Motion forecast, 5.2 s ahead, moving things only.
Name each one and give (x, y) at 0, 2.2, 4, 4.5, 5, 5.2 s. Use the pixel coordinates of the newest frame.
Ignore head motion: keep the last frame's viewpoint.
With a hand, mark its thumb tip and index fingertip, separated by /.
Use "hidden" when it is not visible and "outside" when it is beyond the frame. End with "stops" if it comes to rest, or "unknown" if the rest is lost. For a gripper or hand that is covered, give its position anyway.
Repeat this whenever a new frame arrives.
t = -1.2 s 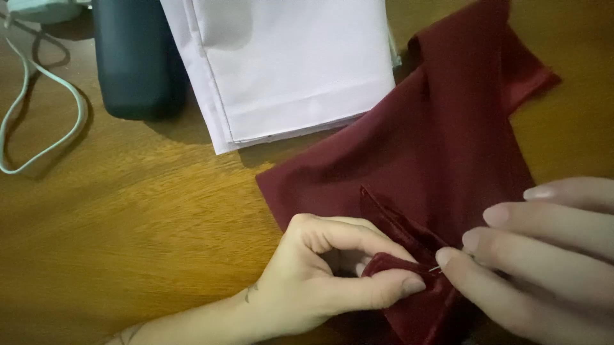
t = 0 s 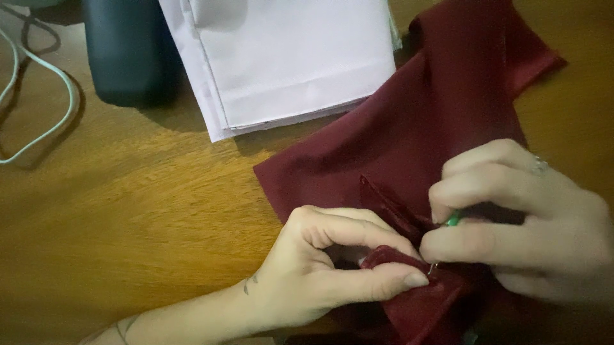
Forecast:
burgundy satin fabric: (436, 177) (429, 178) (432, 178) (431, 176) (429, 174) (419, 174)
green-handled seam ripper: (451, 223) (454, 232) hidden hidden (437, 226) (427, 255)
left hand: (415, 285)/(422, 266) (415, 277)/(416, 261) (414, 270)/(413, 255) (412, 270)/(412, 254) (411, 273)/(414, 250) (413, 279)/(416, 258)
right hand: (448, 221)/(428, 250) (447, 238)/(417, 245) unknown

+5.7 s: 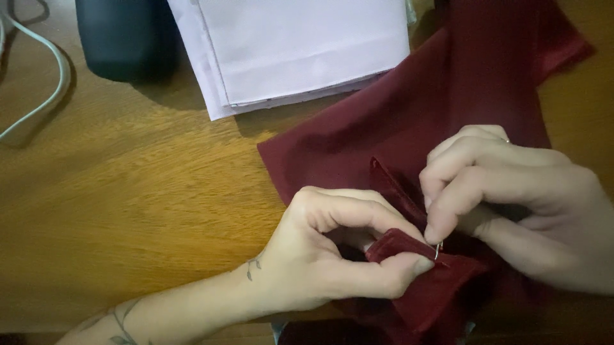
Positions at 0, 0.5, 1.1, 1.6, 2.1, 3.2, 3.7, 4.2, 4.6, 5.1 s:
burgundy satin fabric: (432, 149) (443, 159) (446, 159) (443, 159) (431, 150) (449, 160) (451, 161) (452, 162) (434, 157) (437, 152)
green-handled seam ripper: (439, 243) (466, 213) (476, 218) (465, 212) (440, 246) hidden hidden (461, 220) (436, 247) (438, 247)
left hand: (424, 264)/(424, 257) (423, 258)/(421, 251) (427, 260)/(424, 252) (425, 261)/(427, 253) (425, 265)/(427, 249) (428, 261)/(424, 255) (430, 262)/(426, 259) (429, 264)/(429, 256) (426, 265)/(425, 257) (425, 264)/(434, 249)
right hand: (435, 210)/(434, 245) (488, 203)/(432, 226) (497, 230)/(432, 226) (477, 201)/(425, 241) (436, 220)/(435, 246) unknown

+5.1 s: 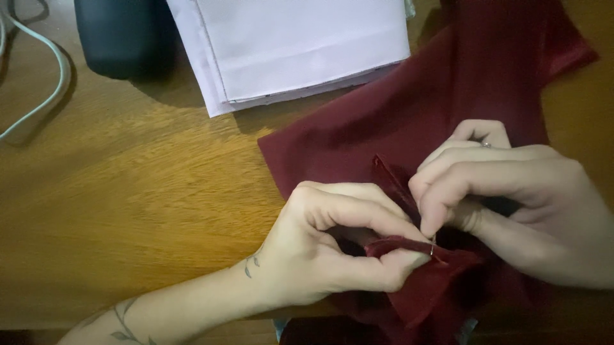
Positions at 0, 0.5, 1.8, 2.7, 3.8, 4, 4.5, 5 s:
burgundy satin fabric: (432, 147) (431, 149) (432, 147) (448, 158) (451, 160) (464, 161) (458, 169) (455, 170)
left hand: (420, 259)/(428, 244) (423, 258)/(424, 243) (414, 256)/(421, 244) (423, 250)/(422, 237) (424, 253)/(416, 247) (425, 251)/(422, 244) (406, 221)/(416, 197) (425, 250)/(421, 239)
right hand: (428, 209)/(430, 238) (443, 189)/(433, 231) (425, 216)/(428, 242) (475, 225)/(471, 194) (454, 192)/(482, 237) (515, 184)/(507, 181) (444, 258)/(431, 246) (468, 235)/(462, 253)

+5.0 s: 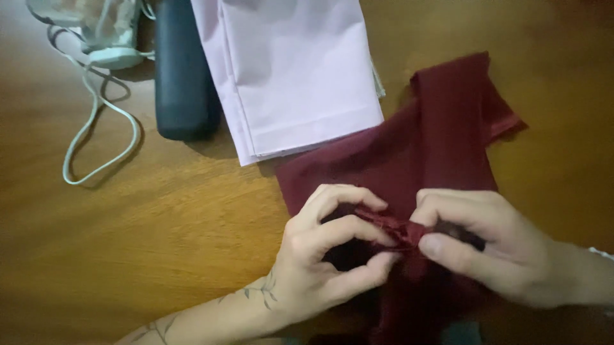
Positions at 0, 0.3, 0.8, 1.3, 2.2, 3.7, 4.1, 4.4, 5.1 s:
burgundy satin fabric: (411, 196) (409, 194) (408, 193) (407, 200) (403, 215) (417, 188) (417, 190) (416, 190) (415, 185)
left hand: (394, 251)/(389, 242) (393, 252)/(385, 245) (370, 235)/(362, 264) (371, 239)/(360, 262) (400, 263)/(401, 258) (401, 256)/(389, 247) stops
right hand: (423, 241)/(426, 258) (424, 269)/(431, 259) (408, 261)/(446, 274) (412, 267)/(454, 270) (412, 232)/(437, 244) (428, 239)/(405, 227) (424, 241)/(400, 233) (420, 237)/(401, 238) (416, 233)/(404, 235)

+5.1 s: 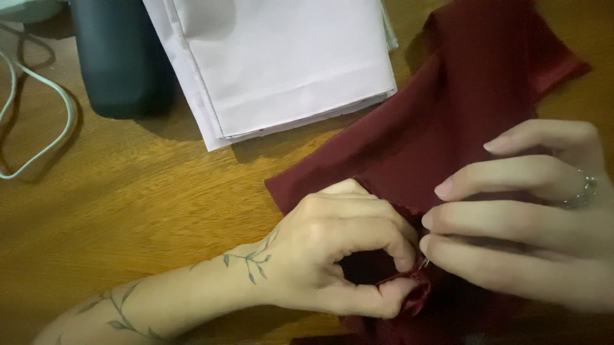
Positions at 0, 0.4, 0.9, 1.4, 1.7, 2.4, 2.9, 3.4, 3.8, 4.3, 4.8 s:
burgundy satin fabric: (437, 179) (435, 178) (430, 151) (413, 181) (427, 198) (431, 189) (437, 195) (443, 191) (443, 194) (447, 190) (492, 202)
green-handled seam ripper: (425, 263) (423, 263) (427, 269) (455, 218) (470, 191) hidden hidden (531, 310) hidden hidden hidden
left hand: (416, 279)/(401, 271) (416, 280)/(404, 273) (420, 289)/(412, 272) (414, 277)/(410, 261) (414, 265)/(403, 249) (404, 275)/(379, 283) (405, 292)/(381, 296) (417, 278)/(410, 262) (420, 292)/(409, 275) (419, 280)/(413, 256) (422, 267)/(418, 263)
right hand: (437, 245)/(420, 246) (429, 242)/(417, 253) (432, 232)/(429, 261) (453, 194)/(443, 200) (435, 265)/(416, 191) (439, 265)/(492, 264) (452, 268)/(505, 269) (446, 269)/(414, 251) (465, 247)/(489, 249) unknown

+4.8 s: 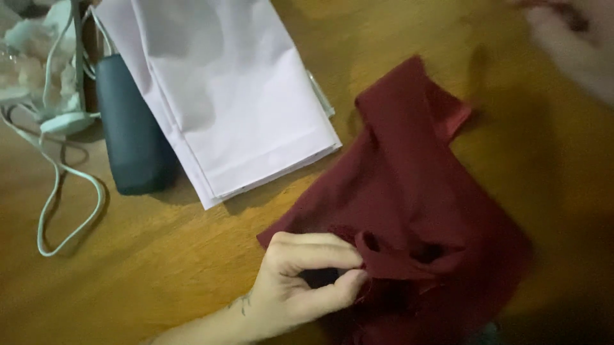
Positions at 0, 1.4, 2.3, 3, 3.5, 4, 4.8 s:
burgundy satin fabric: (408, 216) (386, 208) (371, 205) (377, 206) (377, 203) (378, 208) (375, 200)
green-handled seam ripper: hidden (457, 268) (422, 256) (428, 285) hidden hidden hidden
left hand: (366, 274)/(364, 272) (365, 295)/(362, 230) (351, 271)/(339, 240) (357, 273)/(345, 245) (350, 266)/(336, 243) (353, 271)/(338, 248) (350, 264)/(336, 246)
right hand: (533, 14)/(535, 14) (412, 245)/(398, 252) (423, 223)/(381, 228) (400, 267)/(407, 274) unknown

